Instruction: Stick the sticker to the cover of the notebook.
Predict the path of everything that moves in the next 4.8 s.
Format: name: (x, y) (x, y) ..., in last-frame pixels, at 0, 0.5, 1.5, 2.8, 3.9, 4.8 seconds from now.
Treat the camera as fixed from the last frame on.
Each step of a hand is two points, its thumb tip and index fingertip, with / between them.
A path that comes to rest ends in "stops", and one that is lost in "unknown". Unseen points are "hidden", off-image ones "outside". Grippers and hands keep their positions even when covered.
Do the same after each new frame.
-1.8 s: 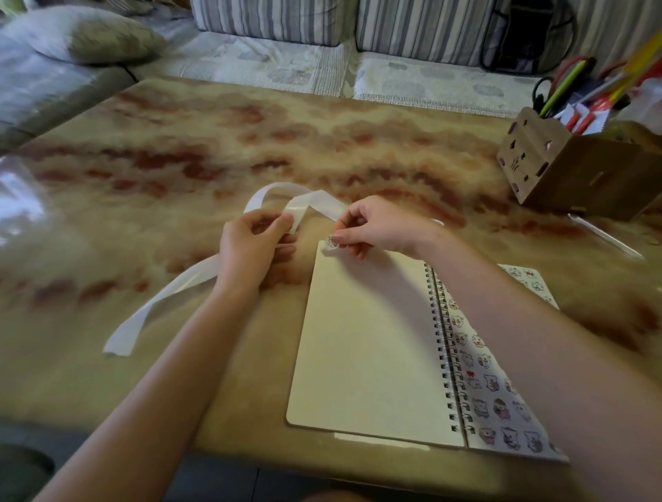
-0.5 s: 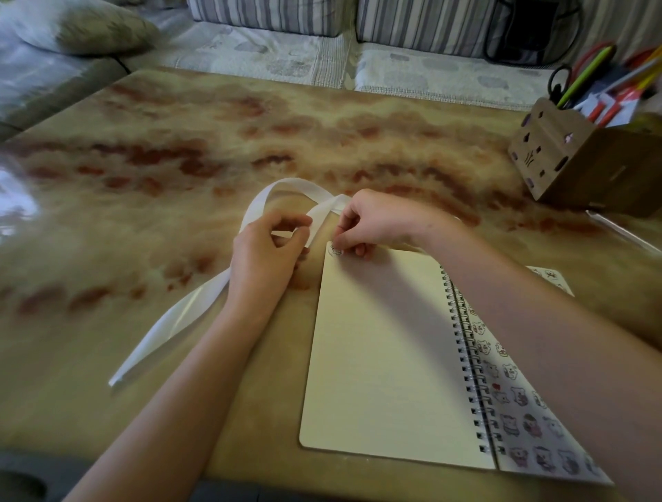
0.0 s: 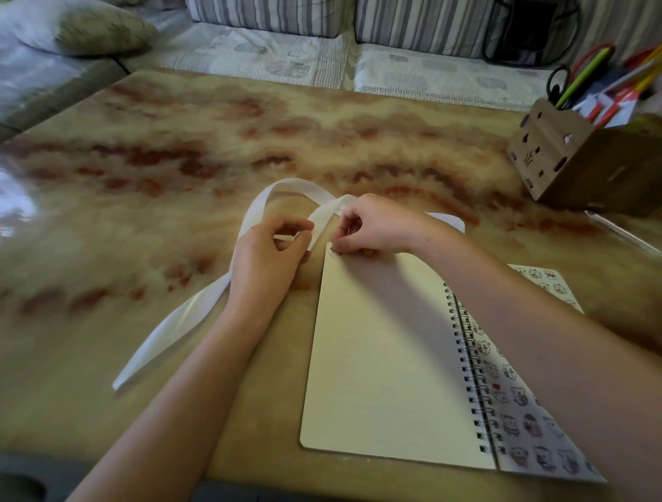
long white backing paper strip: (331, 205) (337, 207) (344, 210) (332, 206) (319, 207) (324, 208)
small cartoon sticker: hidden hidden (313, 247) (314, 236) (325, 227) (331, 237)
left hand: (307, 229)/(312, 224) (314, 229)/(317, 230) (318, 248)/(322, 231) (309, 230)/(316, 211) (335, 230)/(306, 197) (323, 219)/(309, 212)
right hand: (331, 249)/(336, 248) (336, 243)/(341, 243) (330, 251)/(339, 247) (329, 240)/(340, 246) (332, 225)/(330, 222) (334, 232)/(335, 228)

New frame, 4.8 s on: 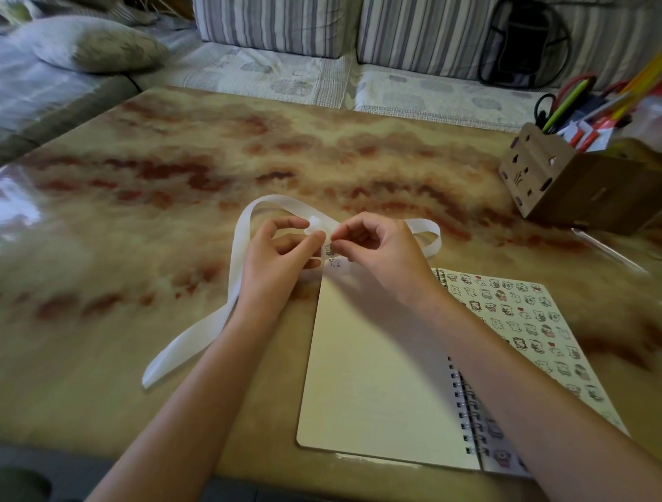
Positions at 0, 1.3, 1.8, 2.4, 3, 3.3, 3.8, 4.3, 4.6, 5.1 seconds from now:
small cartoon sticker: (329, 249) (332, 244) (335, 246) (335, 245) (330, 239) (336, 239) (329, 235) stops
left hand: (322, 233)/(309, 225) (330, 240)/(313, 217) (333, 243)/(316, 216) (331, 243)/(315, 216) (304, 239)/(291, 220) (290, 238)/(289, 234) (321, 231)/(328, 238) (319, 229)/(325, 237) (324, 229)/(329, 241) (323, 233)/(322, 245)
right hand: (332, 244)/(333, 241) (328, 250)/(333, 245) (329, 251)/(336, 246) (333, 248)/(337, 247) (334, 238)/(340, 245) (336, 235)/(346, 246) (334, 234)/(345, 242) (325, 236)/(331, 237) (324, 240)/(331, 238) (339, 235)/(336, 228)

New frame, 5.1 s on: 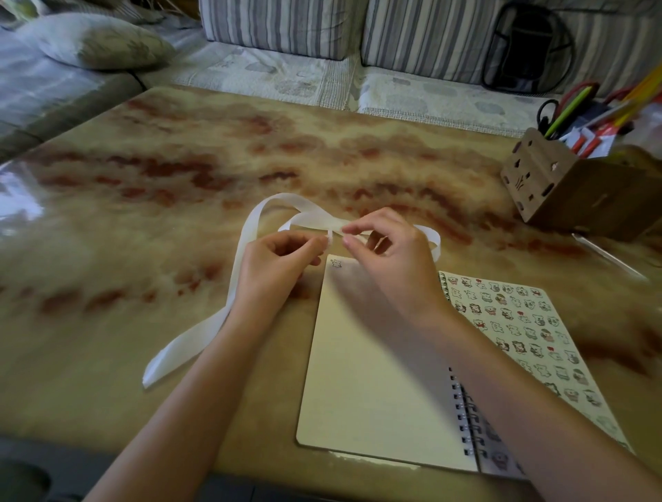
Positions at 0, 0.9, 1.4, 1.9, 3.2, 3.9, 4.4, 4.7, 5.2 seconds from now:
small cartoon sticker: (330, 237) (346, 257) (345, 260) (344, 259) (346, 263) (347, 265) (356, 260) stops
left hand: (326, 234)/(325, 245) (345, 255)/(337, 258) (344, 263)/(348, 263) (343, 262)/(343, 264) (341, 256)/(342, 264) (339, 254)/(343, 262) (317, 252)/(323, 250) (334, 268)/(335, 256) (333, 269)/(333, 261)
right hand: (341, 236)/(339, 229) (341, 241)/(346, 251) (342, 244)/(345, 250) (343, 243)/(342, 253) (346, 256)/(353, 240) (348, 260)/(361, 243) (355, 259)/(376, 240) stops

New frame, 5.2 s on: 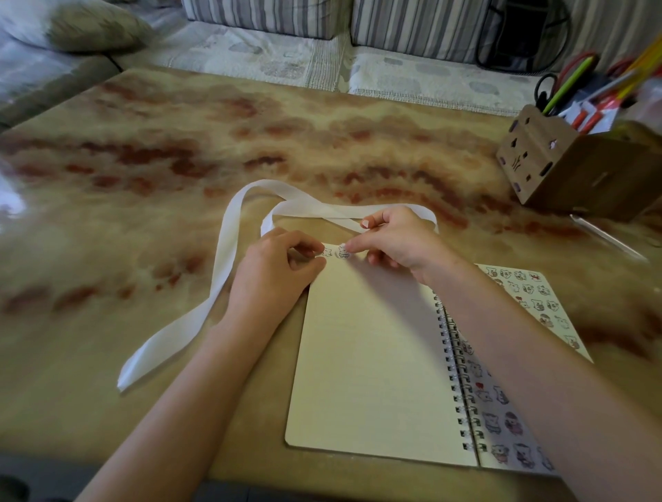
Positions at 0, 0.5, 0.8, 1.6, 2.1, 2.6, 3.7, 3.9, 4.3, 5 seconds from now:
left hand: (323, 258)/(323, 249) (323, 256)/(326, 251) (327, 254)/(334, 248) (318, 251)/(337, 247) (320, 253)/(338, 247) (318, 254)/(337, 251) (288, 223)/(295, 208) (291, 223)/(279, 194) (298, 227)/(296, 223) (282, 229)/(294, 239)
right hand: (343, 252)/(365, 228) (341, 253)/(363, 230) (340, 254)/(362, 230) (346, 240)/(363, 226) (341, 250)/(360, 232) (338, 247)/(358, 229) (364, 216)/(355, 217) (353, 216)/(337, 222) (314, 206)/(313, 206) (285, 219)/(280, 218)

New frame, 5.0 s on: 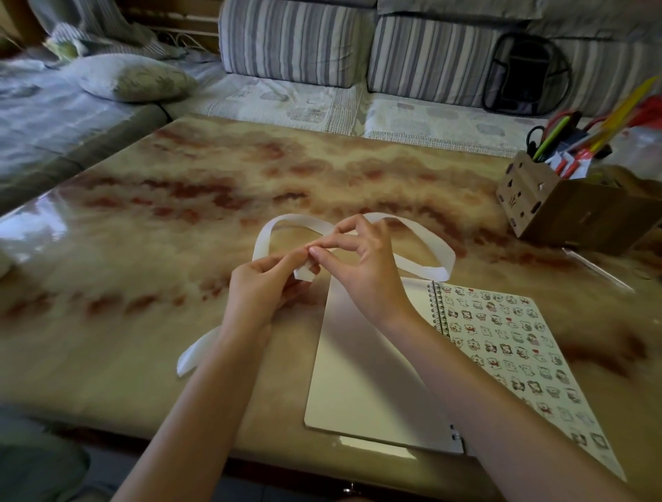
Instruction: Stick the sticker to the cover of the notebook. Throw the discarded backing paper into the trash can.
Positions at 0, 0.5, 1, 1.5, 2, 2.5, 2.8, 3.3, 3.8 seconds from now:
long white backing paper strip: (323, 229) (324, 229) (318, 267) (312, 223) (210, 219) outside outside outside outside
left hand: (307, 253)/(316, 261) (297, 258)/(305, 264) (249, 257)/(249, 255) (244, 256)/(246, 238) (193, 240)/(210, 246) outside outside outside outside
right hand: (309, 245)/(306, 244) (318, 244)/(310, 234) (361, 253)/(371, 238) (368, 244)/(366, 246) (197, 280)/(191, 285) outside/(3, 363) outside outside outside

